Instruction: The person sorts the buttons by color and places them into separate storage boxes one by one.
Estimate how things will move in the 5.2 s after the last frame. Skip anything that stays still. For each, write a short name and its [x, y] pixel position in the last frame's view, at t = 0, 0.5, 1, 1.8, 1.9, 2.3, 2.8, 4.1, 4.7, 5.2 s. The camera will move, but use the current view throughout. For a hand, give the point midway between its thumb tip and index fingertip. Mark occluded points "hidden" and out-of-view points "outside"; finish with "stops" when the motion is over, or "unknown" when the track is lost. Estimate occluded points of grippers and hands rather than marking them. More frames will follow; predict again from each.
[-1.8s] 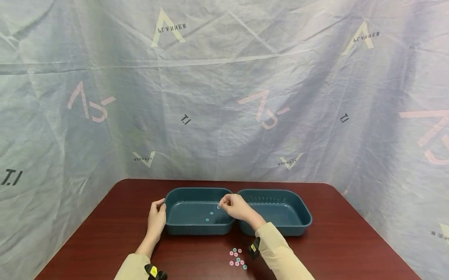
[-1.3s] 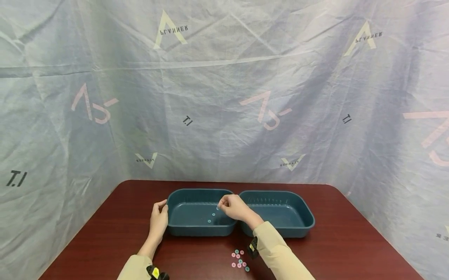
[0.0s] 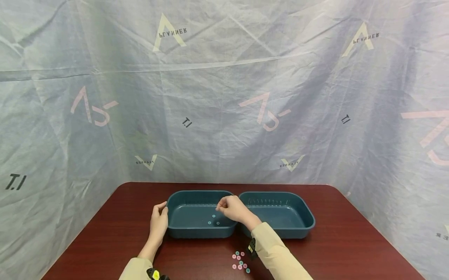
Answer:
right hand: [218, 210] [217, 210] [221, 211] [223, 217] [224, 218] [226, 224] [228, 231] [234, 248] [238, 251] [238, 252]

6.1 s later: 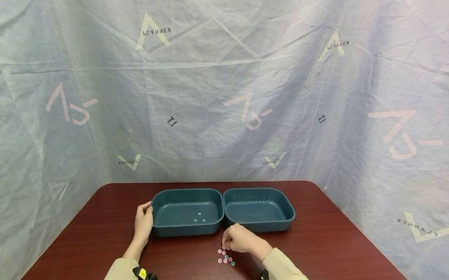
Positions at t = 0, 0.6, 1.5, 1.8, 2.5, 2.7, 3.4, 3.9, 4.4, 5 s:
small blue button: [224, 248] [225, 248] [225, 235] [224, 225] [217, 212] [215, 210] [209, 207] [207, 206] [206, 205] [208, 213]
right hand: [224, 248] [226, 247] [226, 234] [225, 224] [218, 211] [216, 209] [210, 206] stops

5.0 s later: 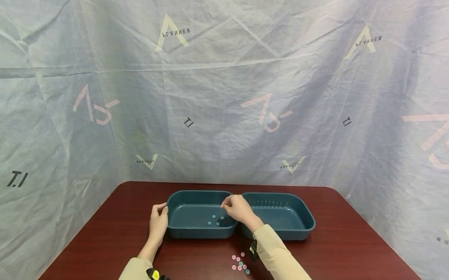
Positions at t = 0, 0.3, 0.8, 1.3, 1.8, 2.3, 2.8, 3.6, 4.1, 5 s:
right hand: [222, 207] [222, 208] [223, 208] [225, 209] [227, 216] [229, 223] [232, 232] [236, 244] [238, 248] [240, 255]

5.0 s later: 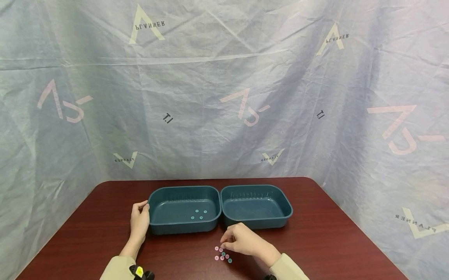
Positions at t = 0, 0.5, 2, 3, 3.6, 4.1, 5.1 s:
small blue button: [223, 254] [223, 254] [223, 252] [223, 225] [221, 212] [219, 208] [213, 204]
right hand: [222, 246] [225, 252] [225, 252] [226, 225] [225, 213] [223, 209] [215, 205]

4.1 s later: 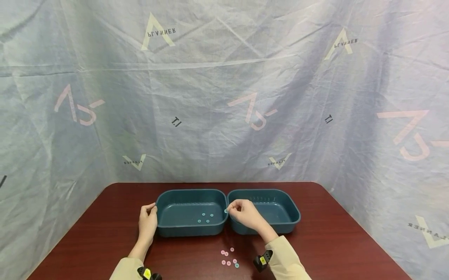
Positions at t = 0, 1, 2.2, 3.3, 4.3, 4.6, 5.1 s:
small blue button: [226, 211] [219, 207] [215, 207] [217, 221] stops
right hand: [229, 212] [222, 208] [218, 206] [218, 206] [221, 214] [223, 217] [225, 225]

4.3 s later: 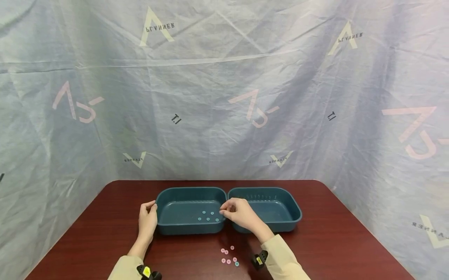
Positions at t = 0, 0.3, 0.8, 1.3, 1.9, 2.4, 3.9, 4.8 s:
right hand: [221, 213] [223, 216] [225, 224] [225, 236] [229, 247] [233, 253] [236, 267] [240, 262]

